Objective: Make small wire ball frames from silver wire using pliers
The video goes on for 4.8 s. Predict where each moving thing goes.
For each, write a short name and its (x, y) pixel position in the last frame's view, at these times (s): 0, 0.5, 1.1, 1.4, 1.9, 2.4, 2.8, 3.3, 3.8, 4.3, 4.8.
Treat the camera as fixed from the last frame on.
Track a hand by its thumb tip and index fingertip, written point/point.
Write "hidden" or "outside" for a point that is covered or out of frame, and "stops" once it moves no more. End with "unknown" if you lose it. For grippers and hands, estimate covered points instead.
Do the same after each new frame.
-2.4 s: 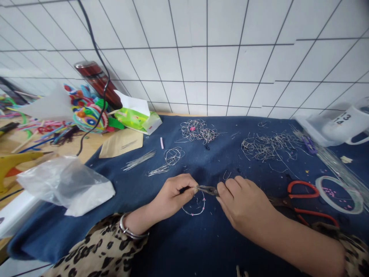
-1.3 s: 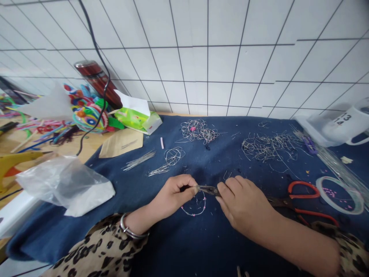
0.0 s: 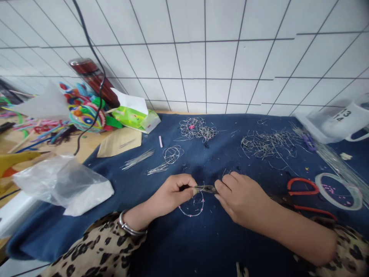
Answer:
yellow-handled pliers: (212, 189) (213, 190) (215, 185) (215, 188) (215, 189) (218, 185) (221, 183) (222, 179) (219, 184) (219, 184) (219, 187)
beaded silver wire ball frame: (193, 202) (193, 202) (194, 194) (193, 188) (194, 188) (194, 186) (194, 187) (193, 187) (198, 191) (199, 197) (197, 193)
left hand: (196, 188)/(195, 195) (197, 189)/(196, 195) (196, 182)/(194, 188) (193, 177)/(192, 182) (195, 178)/(196, 183) (193, 177)/(196, 180) (193, 177)/(197, 177) (192, 176)/(192, 180) (197, 179)/(197, 182) (201, 186)/(200, 189) (196, 179)/(195, 183)
right hand: (220, 194)/(217, 188) (219, 196)/(219, 192) (220, 191)/(218, 186) (219, 193)/(218, 188) (220, 195)/(218, 190) (223, 192)/(221, 188) (228, 188)/(227, 186) (227, 186)/(225, 180) (224, 188)/(223, 186) (223, 188)/(223, 186) (223, 193)/(220, 187)

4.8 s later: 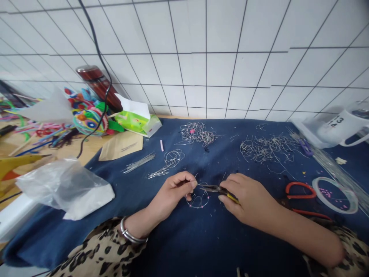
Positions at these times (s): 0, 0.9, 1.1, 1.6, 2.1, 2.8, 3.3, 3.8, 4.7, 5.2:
yellow-handled pliers: (219, 190) (220, 190) (219, 191) (218, 189) (219, 184) (220, 198) (220, 199) (219, 191) (214, 205) (213, 197)
beaded silver wire ball frame: (198, 196) (197, 191) (197, 192) (195, 191) (187, 187) (196, 196) (195, 197) (195, 195) (198, 202) (198, 192)
left hand: (197, 182)/(196, 187) (195, 182)/(195, 185) (195, 182)/(194, 184) (191, 176)/(190, 182) (187, 175)/(186, 183) (193, 185)/(194, 191) (194, 189)/(194, 193) (194, 186)/(193, 191) (195, 193)/(194, 197) (192, 190)/(192, 193)
right hand: (223, 196)/(220, 190) (224, 195)/(223, 194) (224, 197)/(223, 196) (222, 194)/(220, 192) (219, 189)/(215, 189) (219, 197)/(219, 209) (217, 198)/(217, 209) (219, 192)/(216, 201) (214, 204)/(214, 217) (215, 201)/(210, 209)

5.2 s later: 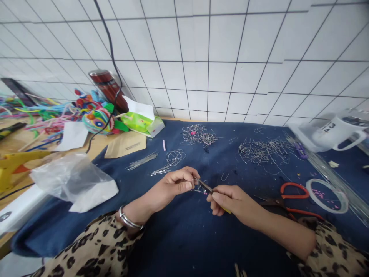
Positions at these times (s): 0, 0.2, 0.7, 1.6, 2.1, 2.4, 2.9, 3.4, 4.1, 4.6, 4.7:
yellow-handled pliers: (212, 192) (212, 191) (213, 191) (218, 191) (219, 191) (226, 176) (221, 182) (216, 177) (215, 180) stops
beaded silver wire ball frame: (198, 187) (196, 188) (197, 185) (196, 186) (196, 188) (196, 184) (195, 178) (204, 188) (206, 191) (207, 194) (207, 195)
left hand: (193, 184)/(193, 187) (194, 185)/(194, 189) (193, 183)/(193, 185) (194, 183)/(193, 187) (195, 182)/(193, 187) (192, 177)/(192, 183) (190, 173)/(190, 177) (200, 183)/(201, 186) stops
right hand: (213, 195)/(209, 203) (213, 195)/(209, 203) (212, 195)/(209, 203) (219, 196)/(218, 196) (222, 197)/(218, 194) (227, 180)/(226, 176) (221, 186)/(219, 182) (210, 190)/(212, 182) (214, 188)/(211, 186) stops

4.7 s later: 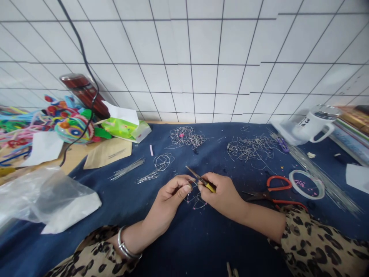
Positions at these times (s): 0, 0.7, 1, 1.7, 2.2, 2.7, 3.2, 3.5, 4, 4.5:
yellow-handled pliers: (202, 181) (202, 187) (201, 186) (202, 184) (201, 186) (201, 187) (200, 187) (202, 185) (202, 185) (208, 187)
beaded silver wire ball frame: (195, 196) (195, 197) (193, 196) (196, 193) (194, 196) (195, 194) (197, 195) (194, 194) (189, 193) (185, 201)
left hand: (190, 186)/(191, 190) (186, 193)/(192, 194) (183, 195)/(188, 197) (188, 199)/(199, 192) (185, 192)/(190, 192) (187, 194)/(191, 196) (191, 203)/(193, 205) (186, 191)/(188, 196) (181, 182)/(184, 188) (177, 184)/(180, 190)
right hand: (203, 186)/(200, 188) (203, 190)/(201, 191) (203, 190)/(201, 191) (203, 189)/(201, 189) (202, 190)/(200, 190) (202, 191)/(201, 191) (202, 193)/(200, 193) (203, 190)/(200, 189) (201, 191)/(199, 190) (205, 194)/(204, 194)

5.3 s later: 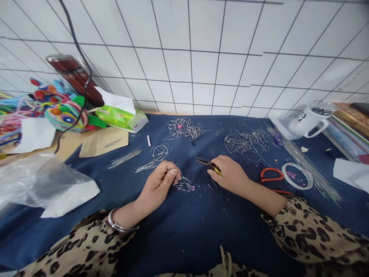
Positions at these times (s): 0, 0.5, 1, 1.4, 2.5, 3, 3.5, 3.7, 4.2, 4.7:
left hand: (177, 171)/(178, 176) (174, 167)/(175, 171) (175, 168)/(177, 172) (174, 168)/(176, 173) (179, 173)/(181, 176) (179, 173)/(181, 178) (183, 176)/(185, 181) stops
right hand: (210, 171)/(211, 167) (203, 184)/(201, 177) (201, 183)/(196, 177) (196, 185)/(192, 185) (202, 174)/(200, 180) (201, 177)/(206, 182) (200, 176)/(203, 182) (199, 177)/(200, 183) (202, 172)/(202, 179) (198, 180)/(197, 187)

